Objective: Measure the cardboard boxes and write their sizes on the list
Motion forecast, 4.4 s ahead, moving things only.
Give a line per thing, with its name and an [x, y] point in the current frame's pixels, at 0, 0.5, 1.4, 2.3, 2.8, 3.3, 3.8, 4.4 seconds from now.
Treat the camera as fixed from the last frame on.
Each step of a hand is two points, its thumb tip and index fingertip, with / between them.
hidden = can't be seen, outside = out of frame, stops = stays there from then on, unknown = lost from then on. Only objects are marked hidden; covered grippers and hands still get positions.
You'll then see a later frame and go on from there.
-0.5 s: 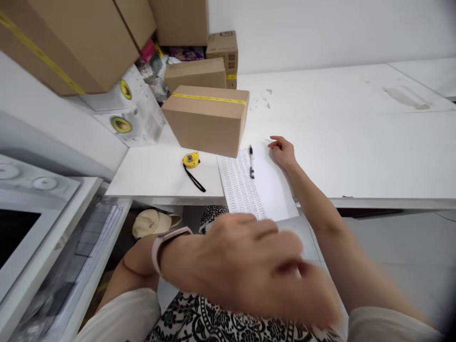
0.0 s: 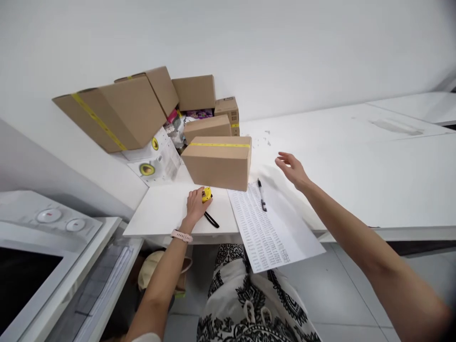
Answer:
yellow tape measure: [206, 195] [179, 187] [202, 210] [162, 202] [163, 198] [164, 198] [163, 199] [161, 203]
cardboard box with yellow tape: [219, 161] [217, 163] [216, 187] stops
left hand: [212, 199]/[206, 189] [166, 179]/[184, 180] [193, 212]/[202, 202] [163, 194]/[167, 196] [163, 190]/[165, 199] [165, 190]/[172, 191] [169, 195]/[175, 192] [166, 195]/[174, 199]
right hand: [275, 161]/[277, 154] [216, 151]/[225, 140] [241, 201]/[238, 206] [247, 156]/[251, 159] [243, 161]/[249, 166] stops

